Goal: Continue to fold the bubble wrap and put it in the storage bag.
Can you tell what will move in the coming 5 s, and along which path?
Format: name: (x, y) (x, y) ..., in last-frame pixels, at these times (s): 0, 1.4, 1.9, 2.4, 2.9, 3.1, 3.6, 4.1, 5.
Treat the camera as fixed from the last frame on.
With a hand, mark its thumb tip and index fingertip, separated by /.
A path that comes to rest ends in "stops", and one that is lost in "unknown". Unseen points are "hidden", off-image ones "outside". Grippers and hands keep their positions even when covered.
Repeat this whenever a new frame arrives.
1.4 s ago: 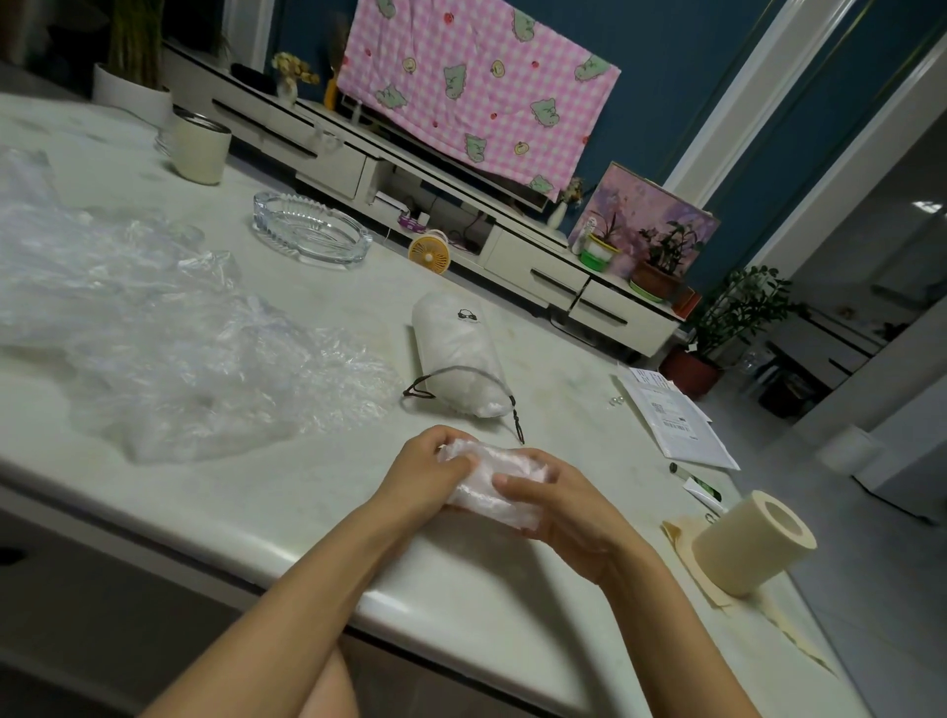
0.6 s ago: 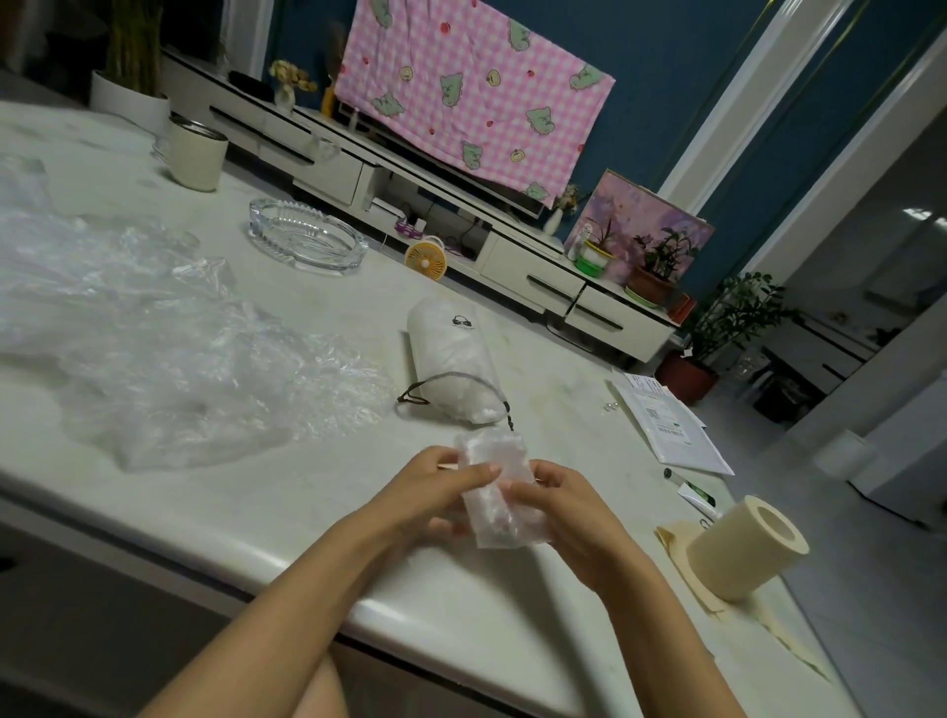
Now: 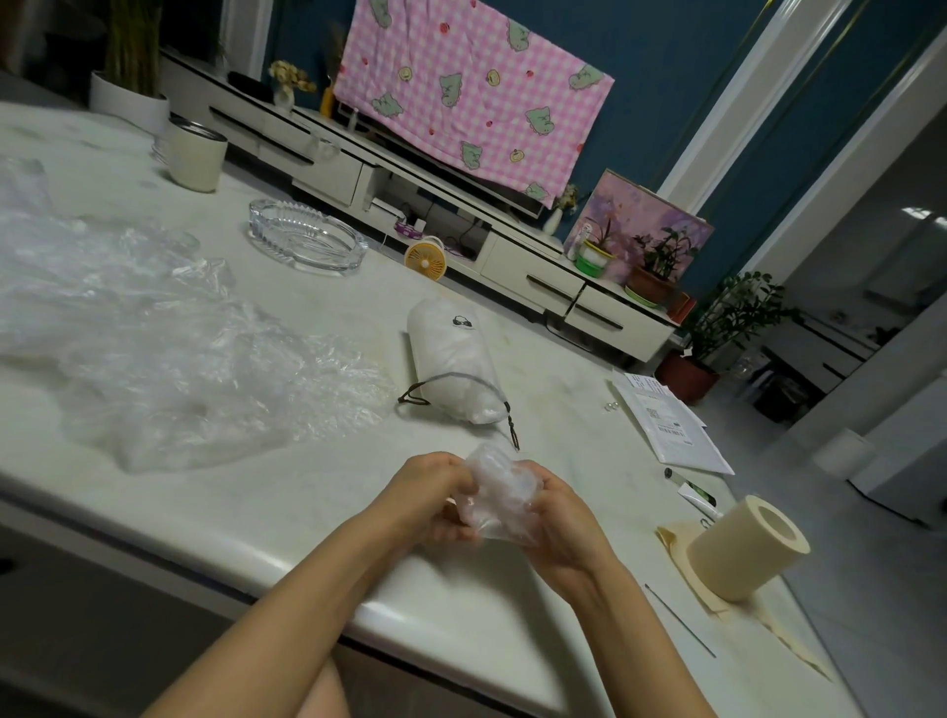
white drawstring storage bag: (453, 363) (453, 363) (453, 363) (453, 363) (455, 358) (459, 357) (478, 385) (494, 392) (485, 400)
clear bubble wrap piece: (499, 494) (479, 478) (443, 473) (461, 459) (490, 445) (502, 453) (497, 393) (519, 405) hidden
left hand: (465, 486)/(481, 487) (478, 486)/(460, 482) (449, 448)/(459, 457) (438, 437)/(448, 433) (432, 425)/(442, 368) (429, 377)/(444, 330) (467, 380)/(480, 359) (496, 390)/(495, 407) (456, 417)/(471, 362)
right hand: (506, 514)/(492, 484) (485, 486)/(493, 458) (466, 498)/(454, 466) (466, 456)/(465, 441) (493, 457)/(501, 440) (507, 463)/(513, 447) (485, 408)/(494, 408) (498, 415)/(503, 420) (497, 451)/(505, 389)

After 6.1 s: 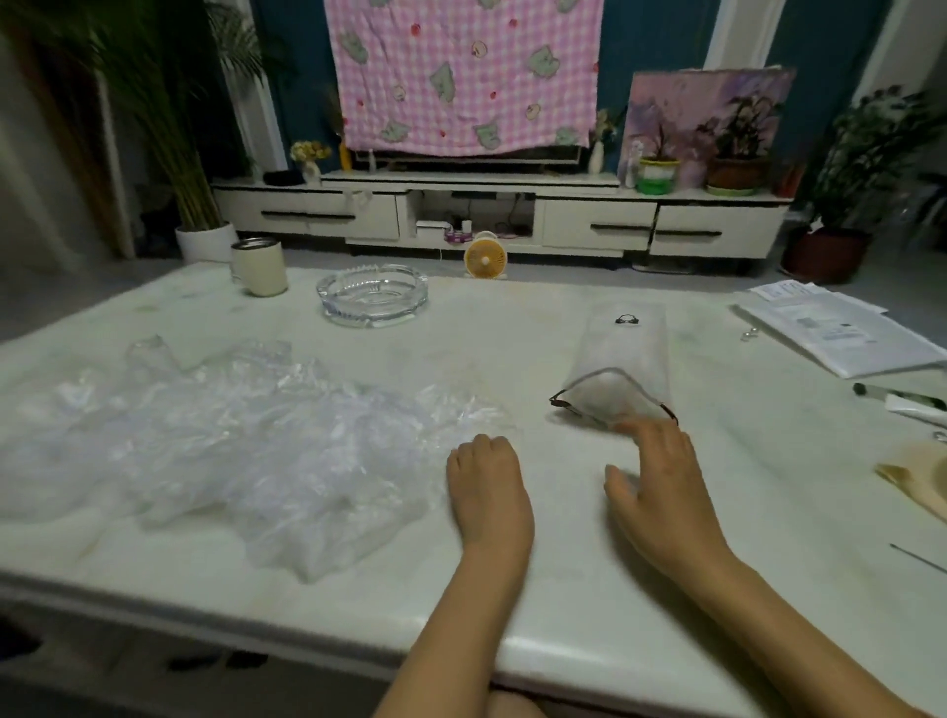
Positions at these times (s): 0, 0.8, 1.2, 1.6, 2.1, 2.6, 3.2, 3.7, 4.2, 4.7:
clear bubble wrap piece: (451, 429) (561, 526) (578, 548) (562, 541) (561, 516) (566, 510) (616, 586) (640, 558) (670, 591) (628, 567)
left hand: (489, 483)/(497, 461) (571, 540)/(548, 472) (572, 599)/(560, 560) (561, 615)/(546, 545) (513, 458)/(489, 501) (513, 457)/(480, 472) (590, 474)/(532, 484) (610, 457)/(625, 497) (593, 461)/(626, 489) (626, 492)/(646, 503)
right hand: (614, 474)/(609, 436) (591, 560)/(575, 476) (641, 575)/(622, 534) (630, 543)/(637, 560) (602, 470)/(643, 524) (630, 472)/(650, 476) (558, 528)/(559, 512) (625, 493)/(633, 504) (662, 512)/(640, 513) (728, 525)/(666, 441)

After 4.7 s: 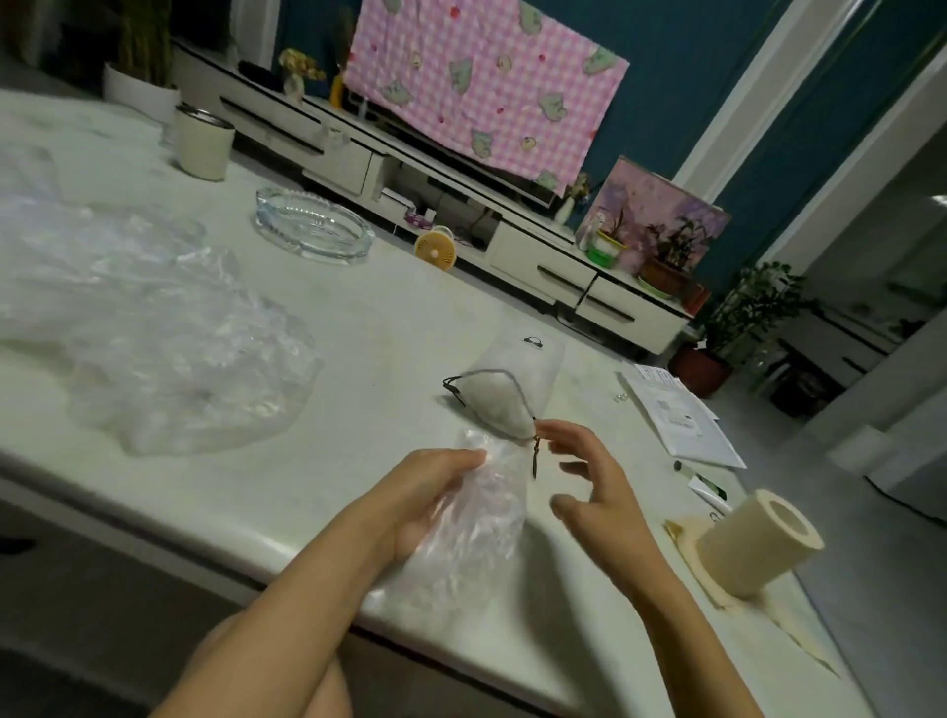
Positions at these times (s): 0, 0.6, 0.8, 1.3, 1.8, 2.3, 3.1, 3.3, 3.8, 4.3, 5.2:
clear bubble wrap piece: (463, 526) (476, 472) (486, 472) (492, 467) (487, 495) (480, 485) (480, 485) (478, 491) (479, 484) (480, 447) (507, 424)
left hand: (483, 463)/(497, 477) (476, 445)/(477, 455) (492, 439)/(489, 454) (482, 453)/(485, 448) (465, 476)/(492, 457) (494, 431)/(481, 446) (468, 434)/(467, 445) (475, 442)/(475, 442) (470, 469)/(473, 472) (469, 443)/(475, 431) (457, 371)/(457, 373)
right hand: (551, 503)/(528, 425) (464, 489)/(454, 502) (471, 477)/(483, 504) (485, 455)/(484, 443) (480, 504)/(485, 504) (519, 512)/(485, 518) (474, 464)/(472, 450) (471, 497)/(477, 495) (473, 486)/(461, 478) (491, 448)/(471, 446) (512, 422)/(515, 421)

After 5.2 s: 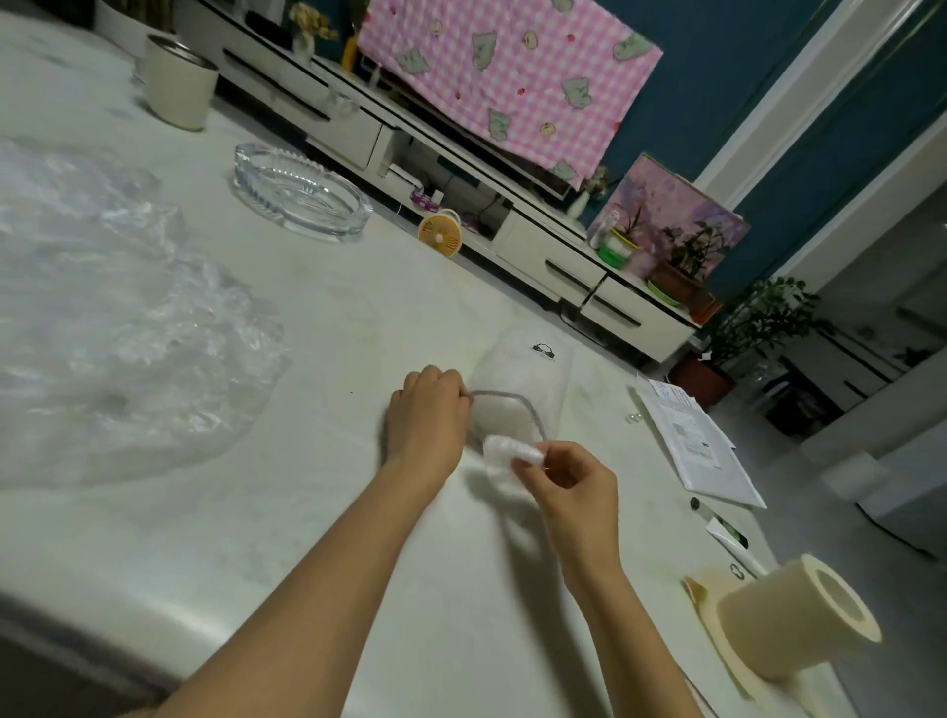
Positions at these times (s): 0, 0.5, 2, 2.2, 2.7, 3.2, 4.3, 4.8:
white drawstring storage bag: (518, 391) (510, 392) (497, 384) stops
clear bubble wrap piece: (512, 459) (533, 416) hidden hidden hidden hidden hidden hidden
clear bubble wrap piece: hidden hidden (334, 517) (440, 559) (486, 569) (494, 576) (454, 649) (499, 655)
crumpled clear bubble wrap piece: hidden hidden (176, 487) (235, 498) (148, 447) stops
left hand: (457, 384)/(456, 385) (498, 414)/(496, 425) (455, 441)/(470, 414) (420, 517)/(429, 476) (400, 446)/(408, 424) (473, 576)/(468, 548) (488, 599)/(496, 518) outside/(477, 717)
right hand: (518, 456)/(523, 457) (520, 418)/(543, 394) (452, 539)/(444, 548) (532, 558)/(516, 571) (618, 576)/(588, 535) (594, 593)/(574, 593) (499, 589)/(511, 524) outside/(538, 689)

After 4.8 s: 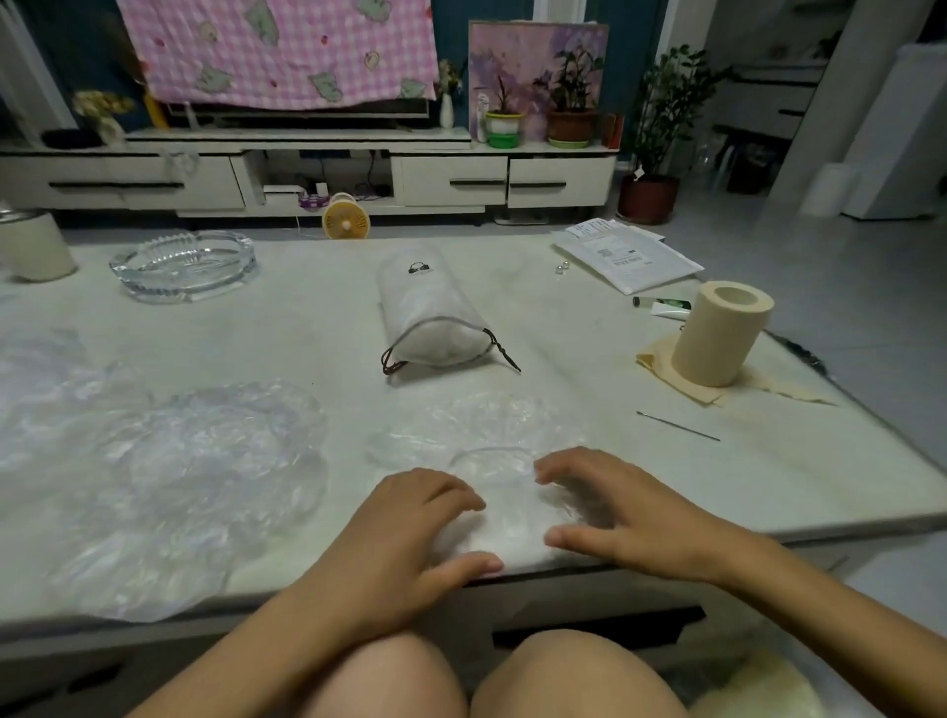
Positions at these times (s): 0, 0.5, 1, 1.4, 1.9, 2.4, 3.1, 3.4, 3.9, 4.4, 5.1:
clear bubble wrap piece: (496, 474) (484, 458) (463, 440) (481, 441) (502, 476) (514, 466) (514, 481) (493, 458) (479, 407) (493, 399) (495, 405)
left hand: (506, 553)/(490, 512) (423, 470)/(435, 484) (391, 408)/(377, 440) (394, 416)/(365, 436) (457, 383)/(415, 387) (503, 375)/(515, 384) (504, 395)/(513, 410) (489, 417)/(496, 426) (471, 416)/(472, 407) (505, 419)/(494, 404) (458, 434)/(473, 388)
right hand: (541, 527)/(526, 476) (544, 515)/(537, 462) (519, 389)/(542, 421) (570, 392)/(590, 399) (446, 434)/(435, 416) (503, 405)/(500, 405) (547, 402)/(506, 417) (566, 384)/(518, 338) (473, 452)/(463, 456) (485, 414)/(504, 430) (491, 402)/(491, 401)

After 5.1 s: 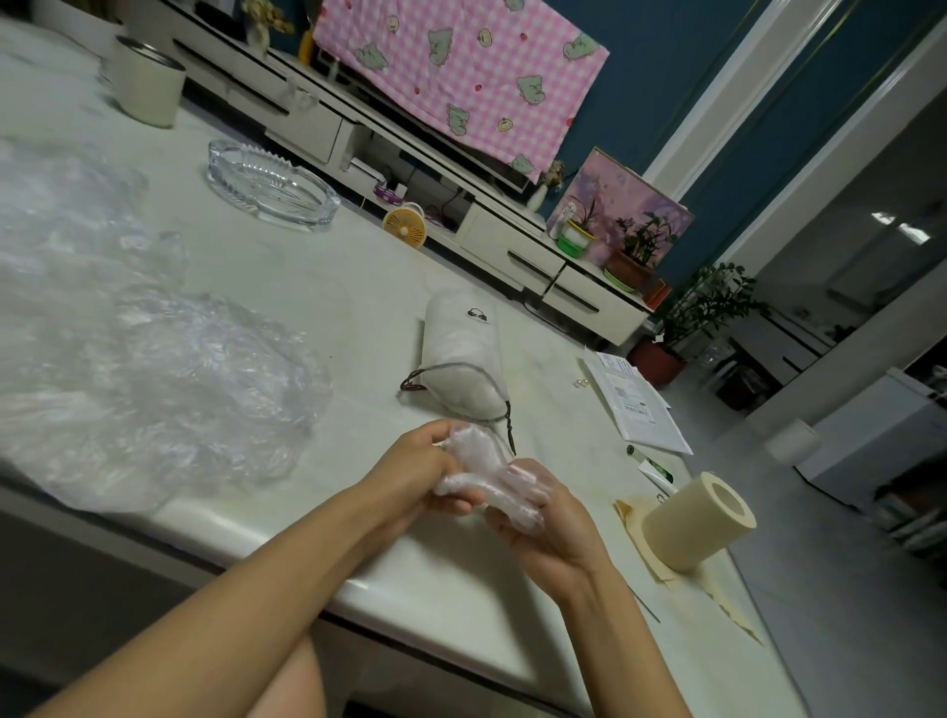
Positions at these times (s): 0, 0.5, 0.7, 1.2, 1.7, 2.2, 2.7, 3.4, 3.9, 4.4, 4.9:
clear bubble wrap piece: (493, 477) (484, 498) (471, 501) (466, 497) (461, 499) (471, 446) (468, 436) (478, 402) (481, 371) hidden hidden
left hand: (449, 484)/(487, 450) (441, 471)/(464, 478) (450, 450)/(478, 475) (454, 462)/(471, 454) (474, 466)/(475, 468) (502, 432)/(477, 434) (451, 429)/(451, 417) (459, 363)/(466, 338) (477, 370)/(483, 363) (442, 403)/(454, 364) (252, 463)/(253, 400)
right hand: (497, 473)/(510, 476) (482, 490)/(472, 460) (472, 520)/(467, 485) (459, 507)/(456, 501) (461, 506)/(442, 482) (478, 439)/(463, 435) (455, 444)/(486, 437) (480, 402)/(495, 397) (481, 361)/(495, 357) (461, 391)/(472, 360) (304, 376)/(307, 380)

